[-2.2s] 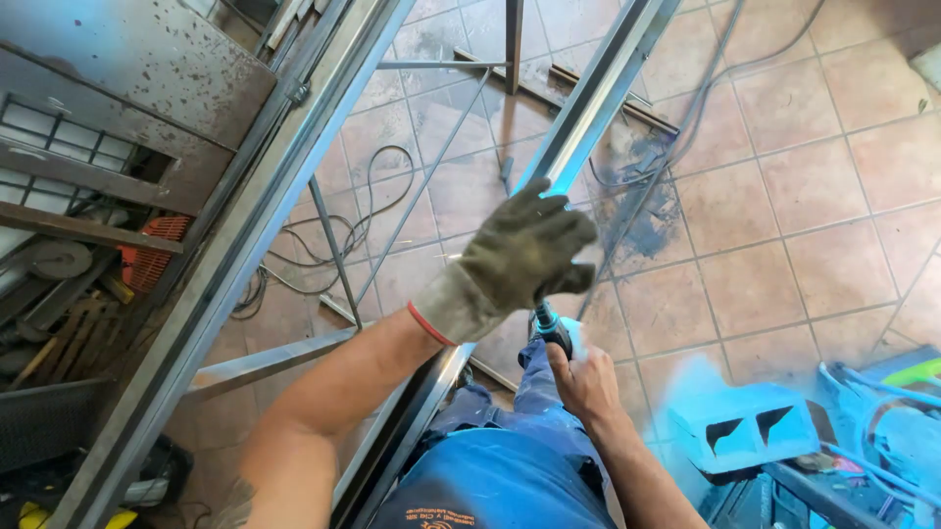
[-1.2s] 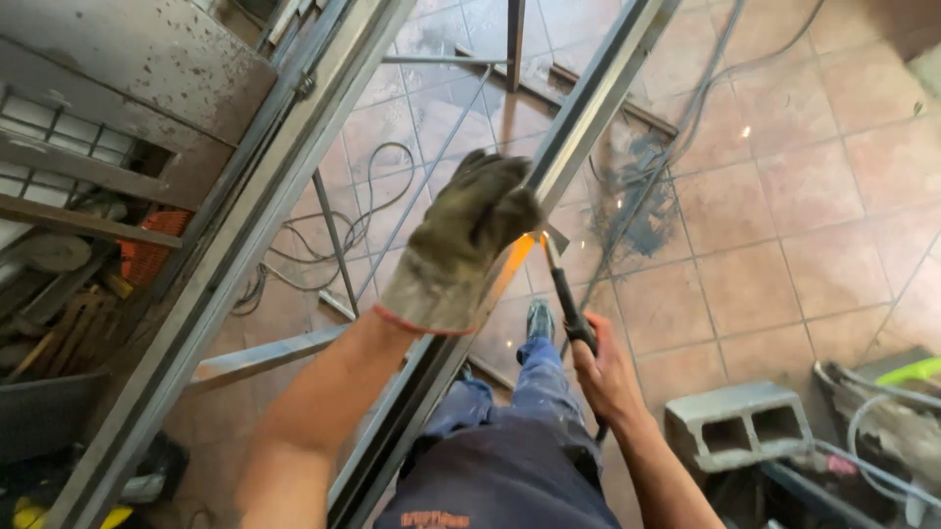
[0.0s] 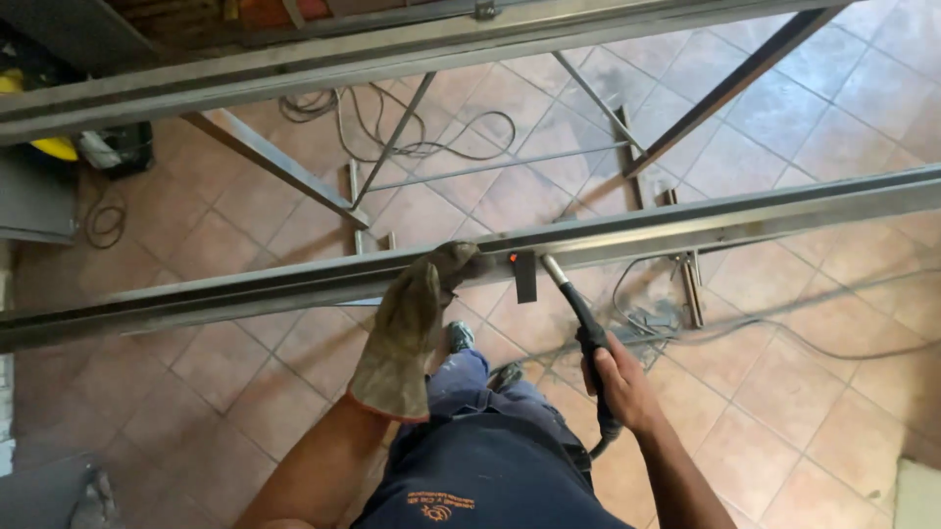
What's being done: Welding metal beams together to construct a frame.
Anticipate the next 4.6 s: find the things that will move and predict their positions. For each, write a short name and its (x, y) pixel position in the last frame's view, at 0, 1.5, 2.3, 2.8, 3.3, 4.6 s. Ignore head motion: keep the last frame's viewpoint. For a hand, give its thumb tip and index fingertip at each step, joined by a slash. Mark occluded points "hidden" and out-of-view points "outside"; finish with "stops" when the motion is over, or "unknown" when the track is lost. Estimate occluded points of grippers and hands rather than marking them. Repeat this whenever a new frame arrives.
left hand: (439, 276)/(432, 267) (608, 247)/(608, 224) (546, 223)/(554, 197) (552, 223)/(535, 202) (635, 260)/(617, 236) (527, 211)/(521, 186)
right hand: (600, 352)/(584, 358) (604, 328)/(600, 347) (613, 328)/(590, 335) (609, 323)/(582, 335) (598, 331)/(585, 348) (612, 326)/(590, 343)

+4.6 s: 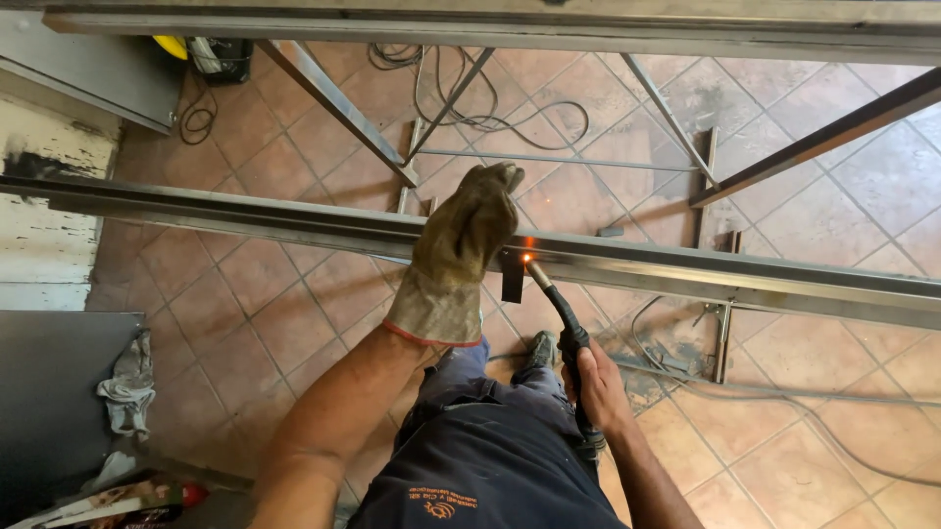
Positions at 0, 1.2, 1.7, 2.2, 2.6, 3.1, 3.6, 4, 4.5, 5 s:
black MIG welding torch: (573, 338) (575, 353) (721, 473) outside outside outside outside outside stops
left hand: (512, 208)/(517, 182) (584, 280)/(583, 239) (642, 337)/(655, 315) outside outside outside outside outside outside outside
right hand: (584, 347)/(562, 358) (579, 360)/(566, 367) (723, 502)/(696, 449) outside outside outside outside outside outside outside

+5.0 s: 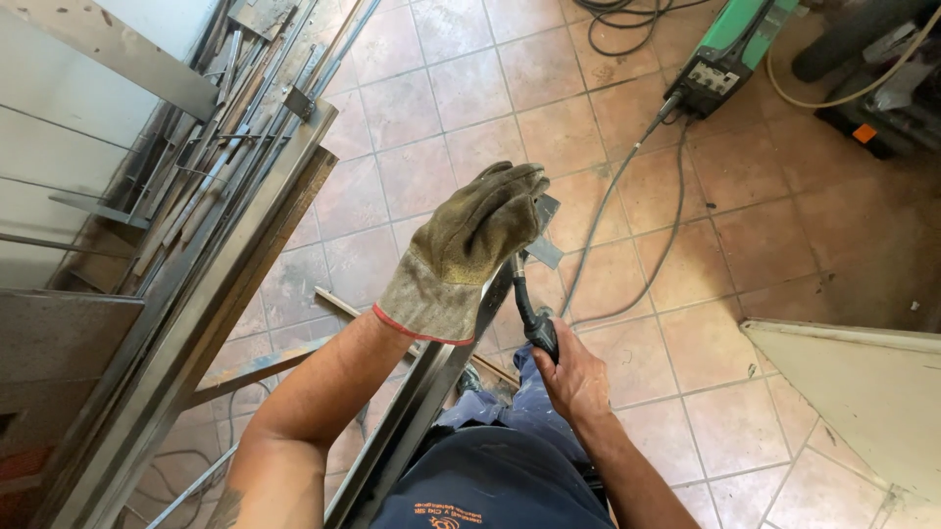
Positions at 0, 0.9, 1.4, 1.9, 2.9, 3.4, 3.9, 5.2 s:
black MIG welding torch: (537, 326) (532, 331) (531, 332) (562, 324) (537, 331) stops
left hand: (529, 214)/(546, 182) (548, 232)/(566, 202) (596, 276)/(581, 255) (605, 262)/(587, 236) (516, 201)/(531, 179) (549, 204)/(555, 179) (586, 267)/(575, 255) (531, 198)/(539, 181)
right hand: (530, 349)/(549, 317) (524, 351)/(546, 321) (524, 350)/(540, 329) (555, 339)/(571, 329) (533, 350)/(548, 326) stops

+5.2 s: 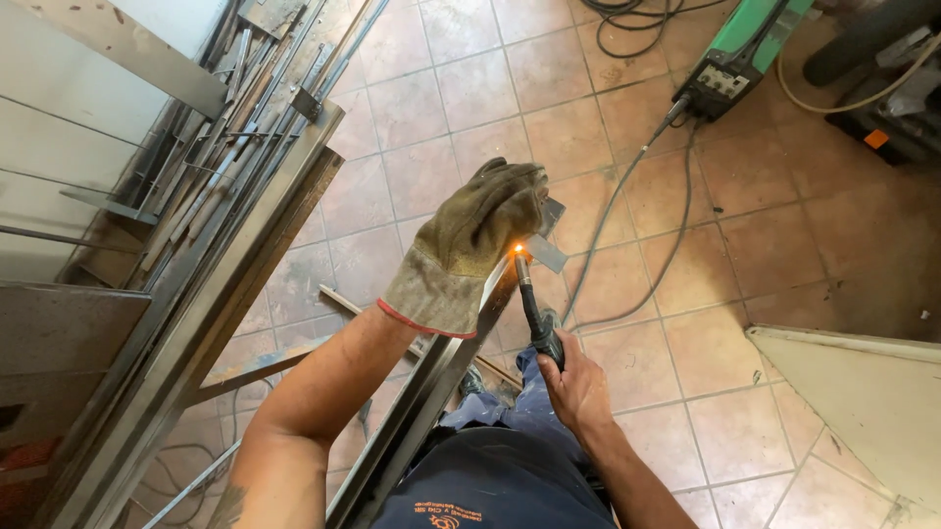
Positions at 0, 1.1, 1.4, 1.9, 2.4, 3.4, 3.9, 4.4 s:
black MIG welding torch: (543, 336) (547, 337) (554, 338) (578, 340) (663, 273) (610, 209) stops
left hand: (535, 202)/(543, 186) (596, 289)/(588, 263) (531, 242)/(546, 212) (482, 302)/(480, 286) (502, 293)/(502, 277) (455, 244)/(453, 218) (461, 245)/(457, 209) (585, 158)/(551, 133)
right hand: (540, 354)/(551, 332) (540, 353)/(552, 335) (551, 358)/(558, 334) (581, 356)/(581, 334) (679, 287)/(666, 290) (625, 205)/(632, 226) stops

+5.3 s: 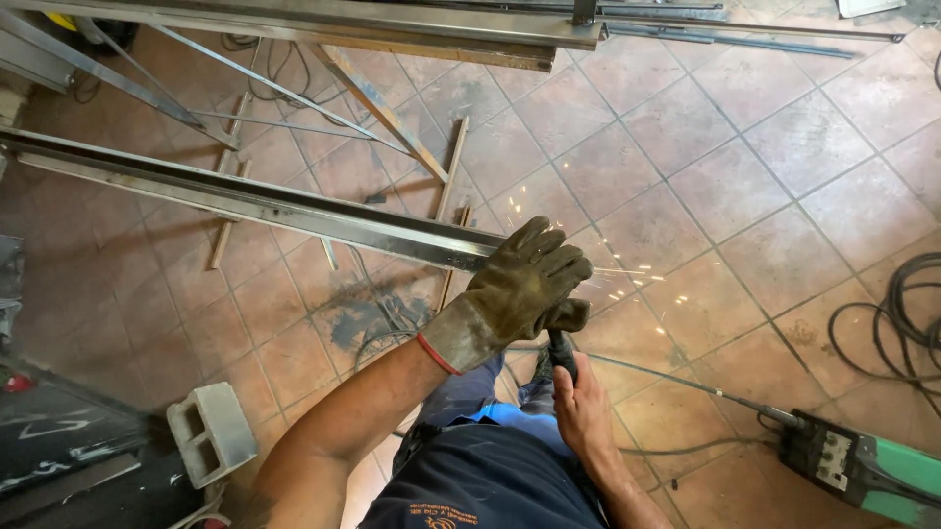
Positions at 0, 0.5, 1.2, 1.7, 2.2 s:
left hand: (590, 298)/(586, 272) (501, 209)/(514, 224) (602, 315)/(595, 279) (599, 314)/(596, 280) (501, 237)/(525, 208)
right hand: (561, 366)/(560, 368) (580, 363)/(563, 370) stops

